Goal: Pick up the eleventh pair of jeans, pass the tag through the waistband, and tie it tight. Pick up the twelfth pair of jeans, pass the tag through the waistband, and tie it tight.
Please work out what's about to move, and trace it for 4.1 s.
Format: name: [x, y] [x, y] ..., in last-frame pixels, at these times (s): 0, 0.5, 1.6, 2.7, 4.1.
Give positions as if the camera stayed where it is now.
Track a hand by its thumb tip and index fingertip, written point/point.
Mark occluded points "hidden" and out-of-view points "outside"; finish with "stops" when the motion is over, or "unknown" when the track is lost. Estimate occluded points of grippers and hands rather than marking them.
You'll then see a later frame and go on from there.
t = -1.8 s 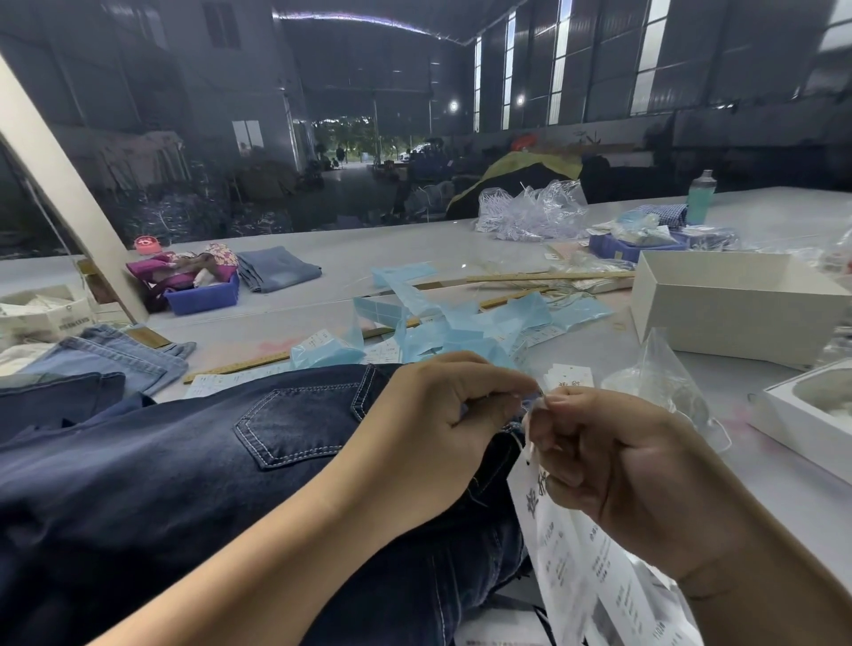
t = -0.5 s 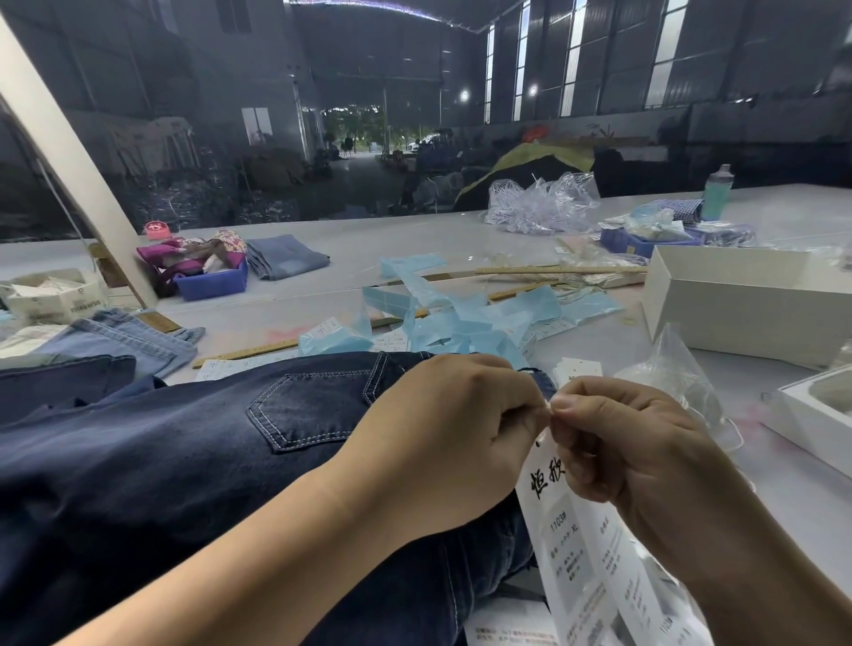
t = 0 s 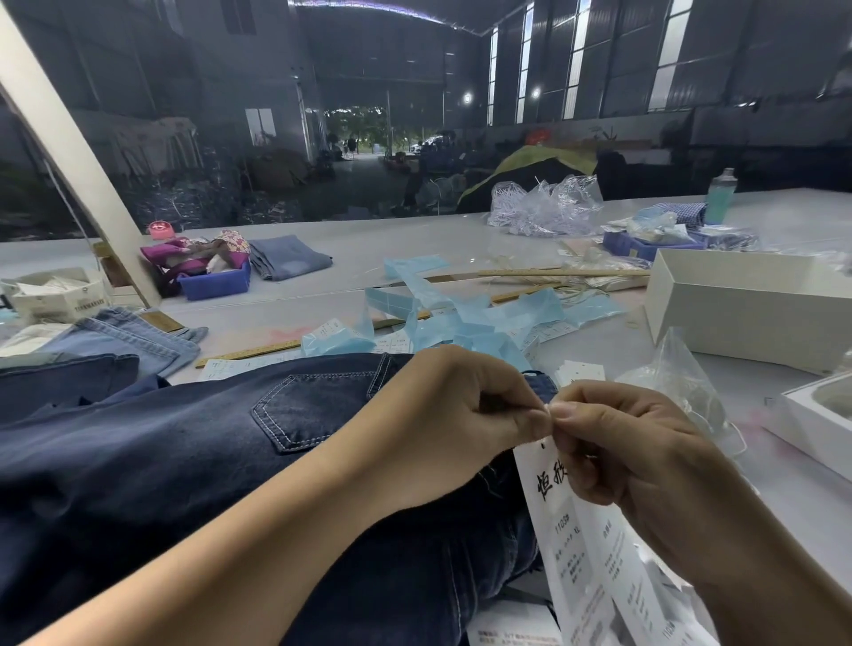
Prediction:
dark navy jeans: [226, 466] [226, 466] [77, 517] outside [10, 343]
left hand: [553, 421]/[550, 425] [549, 444]/[526, 430] [202, 419]/[184, 422] outside outside
right hand: [552, 423]/[560, 457] [541, 441]/[549, 476] [186, 421]/[203, 398] [11, 453]/[14, 459] [225, 326]/[283, 320]

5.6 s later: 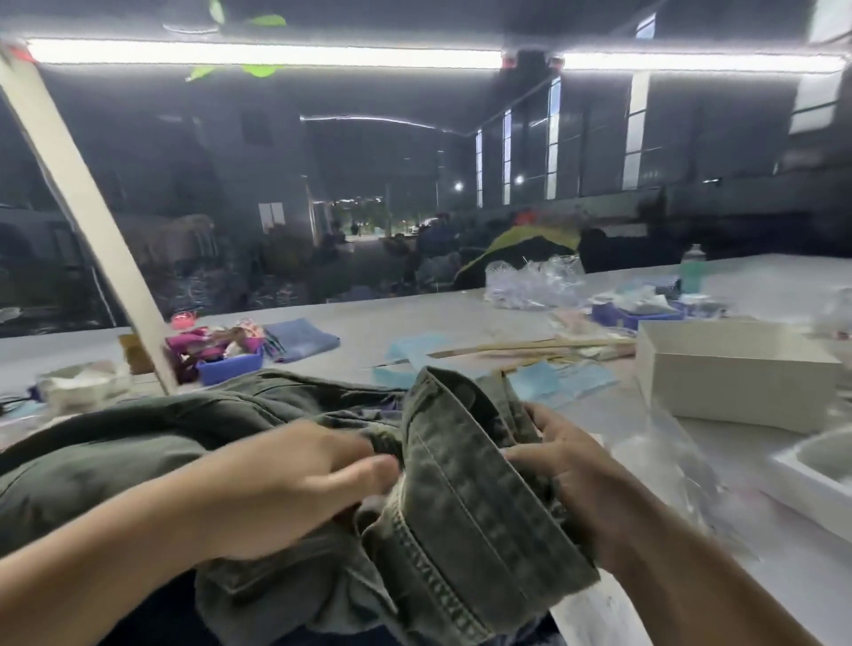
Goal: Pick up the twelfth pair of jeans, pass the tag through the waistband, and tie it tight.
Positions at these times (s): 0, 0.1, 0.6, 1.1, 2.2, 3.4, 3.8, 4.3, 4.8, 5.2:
olive green jeans: [293, 513] [305, 509] [314, 503] [281, 520] [271, 521] [277, 507] [348, 475] [430, 474] stops
blue-backed label strip: hidden hidden hidden hidden hidden hidden hidden [401, 417] [401, 417] [435, 393]
left hand: [408, 458]/[361, 492] [437, 401]/[394, 424] [397, 488]/[397, 429] [413, 434]/[413, 443] [425, 457]/[432, 475] [458, 493]/[441, 495] [467, 433]/[460, 426] [396, 438]/[390, 442] [411, 462]/[386, 453] [459, 423]/[429, 393]
right hand: [466, 469]/[461, 417] [488, 474]/[482, 407] [526, 453]/[512, 410] [459, 433]/[435, 440] [430, 497]/[460, 518] [485, 526]/[463, 543] [467, 449]/[478, 472] [452, 445]/[454, 446] [445, 442]/[454, 444] [442, 416]/[443, 418]

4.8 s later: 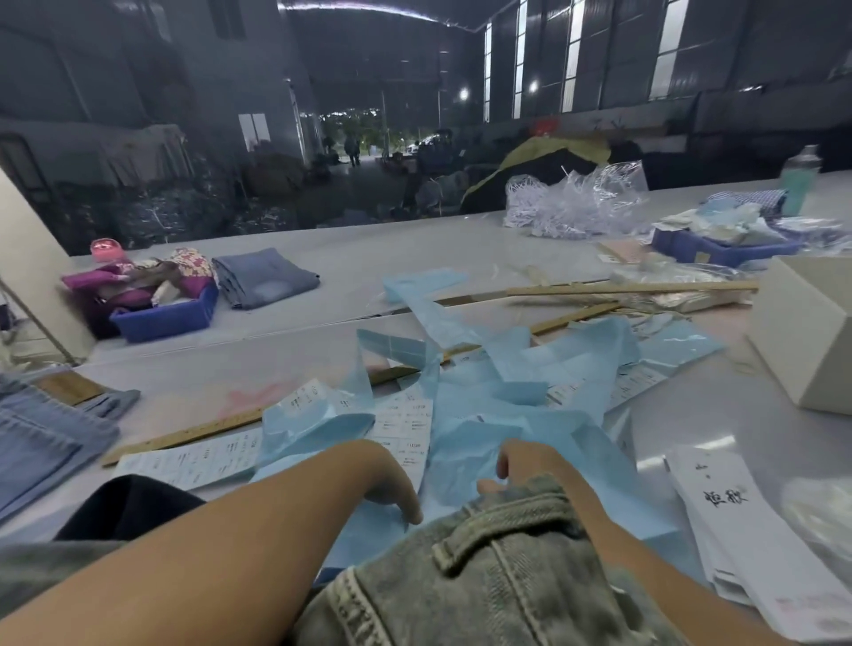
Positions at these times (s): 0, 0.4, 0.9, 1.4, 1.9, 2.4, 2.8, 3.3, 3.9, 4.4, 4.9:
blue-backed label strip: [399, 437] [467, 396] [490, 355] [515, 419] [522, 418] [574, 392] [574, 392] [574, 392] [574, 392] hidden hidden
blue-backed label strip: hidden hidden hidden [411, 418] [411, 418] [469, 395] [428, 389] [379, 413] [379, 413] [387, 395] [372, 439]
left hand: [421, 509]/[378, 478] [512, 455]/[451, 385] [461, 404]/[454, 370] [374, 497]/[363, 482] [377, 472]/[373, 476] [389, 444]/[394, 431] [442, 485]/[454, 454] [422, 480]/[416, 459] [443, 502]/[441, 477] [406, 464]/[401, 452] [488, 461]/[483, 444]
right hand: [481, 476]/[499, 484] [477, 433]/[479, 438] [497, 429]/[503, 400] [537, 462]/[536, 418] [535, 461]/[527, 450] [489, 441]/[510, 371] [557, 482]/[579, 447] [576, 486]/[568, 463] [505, 467]/[501, 443] [558, 469]/[560, 462] [557, 432]/[567, 428]

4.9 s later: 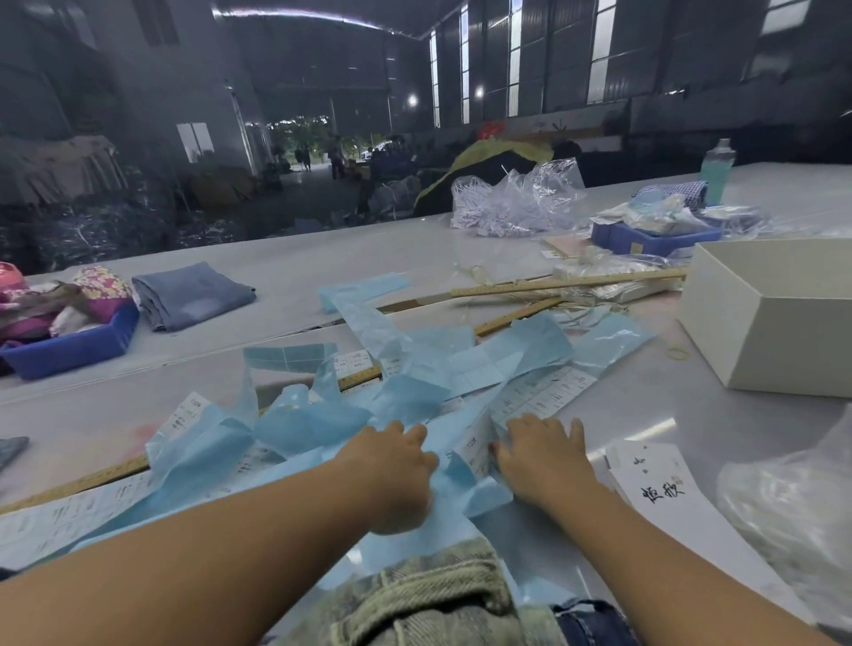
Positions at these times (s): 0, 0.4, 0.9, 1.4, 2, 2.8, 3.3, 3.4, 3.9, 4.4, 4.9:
white paper hang tag: [692, 526] [692, 526] [692, 526] [692, 526] [692, 526] [692, 526] [692, 526] [692, 526] [692, 526] [661, 528] [691, 529]
short blue-backed label strip: [549, 393] [551, 410] [549, 415] [571, 414] hidden hidden [666, 540] [643, 534] [632, 511] [809, 604] [809, 604]
small white size sticker: hidden hidden hidden hidden [506, 479] [505, 511] [520, 508] [515, 507] [631, 378] [690, 475] [707, 459]
left hand: [422, 480]/[420, 461] [462, 487]/[491, 440] [437, 487]/[459, 445] [502, 375]/[502, 414] [496, 415]/[482, 371] [540, 456]/[526, 452] [543, 468]/[548, 462] [540, 469]/[540, 471] [613, 327]/[617, 337] [671, 478]/[660, 472] [673, 481]/[669, 471]
right hand: [498, 438]/[510, 432] [533, 457]/[526, 451] [530, 449]/[522, 449] [552, 436]/[528, 417] [550, 444]/[552, 448] [545, 458]/[538, 466] [536, 448]/[508, 457] [527, 450]/[506, 460] [577, 489]/[580, 516] [740, 589]/[747, 552] [741, 544]/[786, 578]

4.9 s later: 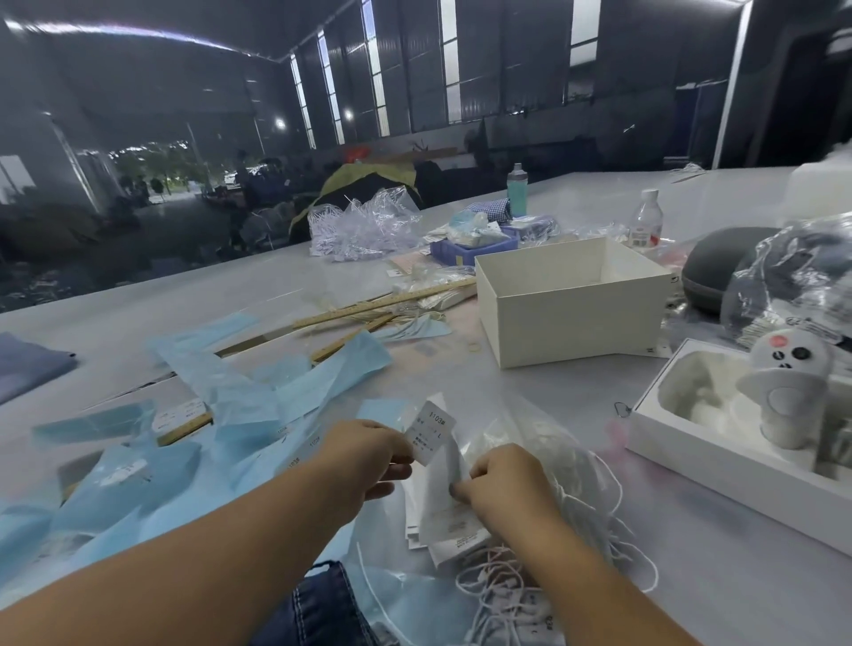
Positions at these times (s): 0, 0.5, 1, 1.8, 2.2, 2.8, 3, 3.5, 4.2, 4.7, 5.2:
white paper hang tag: [446, 486] [461, 465] [440, 410] [427, 457] [426, 462] [426, 450] [407, 501] hidden hidden hidden hidden
small white size sticker: [429, 432] [397, 416] [437, 407] [426, 451] [425, 457] hidden hidden hidden hidden hidden hidden
white tag string: hidden hidden hidden hidden [490, 601] [493, 481] [479, 476] [155, 564] hidden hidden hidden
left hand: [405, 455]/[406, 447] [377, 428]/[377, 433] [431, 424]/[424, 428] [427, 449]/[435, 438] [427, 452]/[436, 440] [429, 398]/[470, 398] [473, 429]/[437, 475] [87, 634]/outside outside unknown
right hand: [456, 488]/[473, 503] [478, 476]/[482, 490] [446, 442]/[434, 456] [528, 500]/[518, 512] [471, 578]/[479, 563] [499, 429]/[481, 462] [461, 394]/[450, 446] [214, 457]/[187, 565] unknown

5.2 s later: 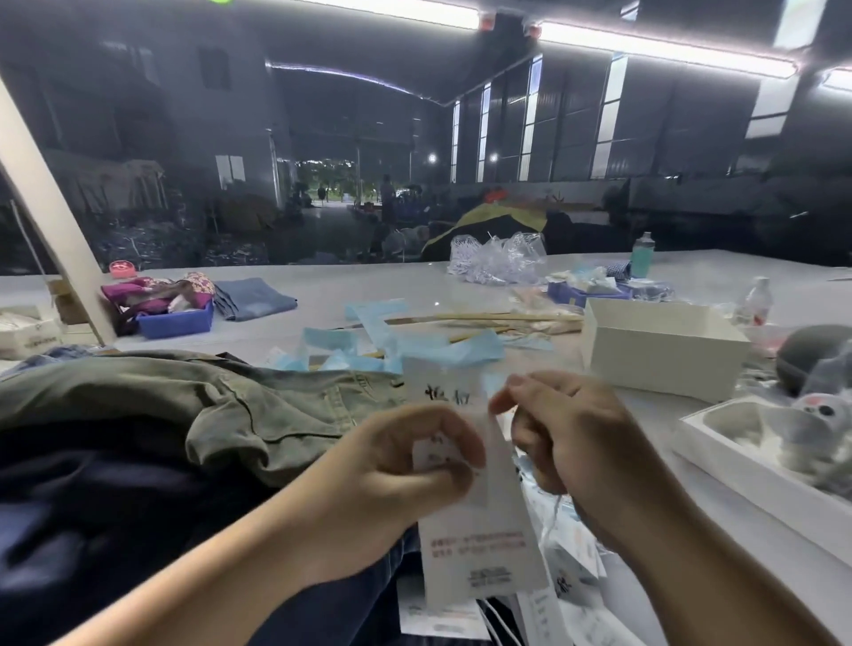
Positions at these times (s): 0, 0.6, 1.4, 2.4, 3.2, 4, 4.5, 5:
white paper hang tag: [469, 482] [458, 503] [501, 549] [525, 544] [490, 555] [464, 533] [468, 528] [463, 536]
small white size sticker: [446, 456] [449, 498] [496, 542] [525, 538] hidden hidden hidden hidden
white tag string: [503, 397] [485, 427] [489, 433] [494, 430] [471, 443] [439, 413] [442, 450] [504, 442]
left hand: [467, 479]/[474, 478] [428, 430]/[435, 396] [481, 433]/[503, 444] [495, 426]/[513, 407] [467, 421]/[457, 422] [432, 411]/[450, 396] [445, 402]/[439, 406] [508, 443]/[509, 447]
right hand: [506, 379]/[488, 417] [482, 420]/[482, 452] [504, 423]/[500, 439] [488, 445]/[484, 453] [474, 452]/[476, 472] [442, 416]/[427, 407] [455, 424]/[435, 424] [507, 447]/[509, 408]

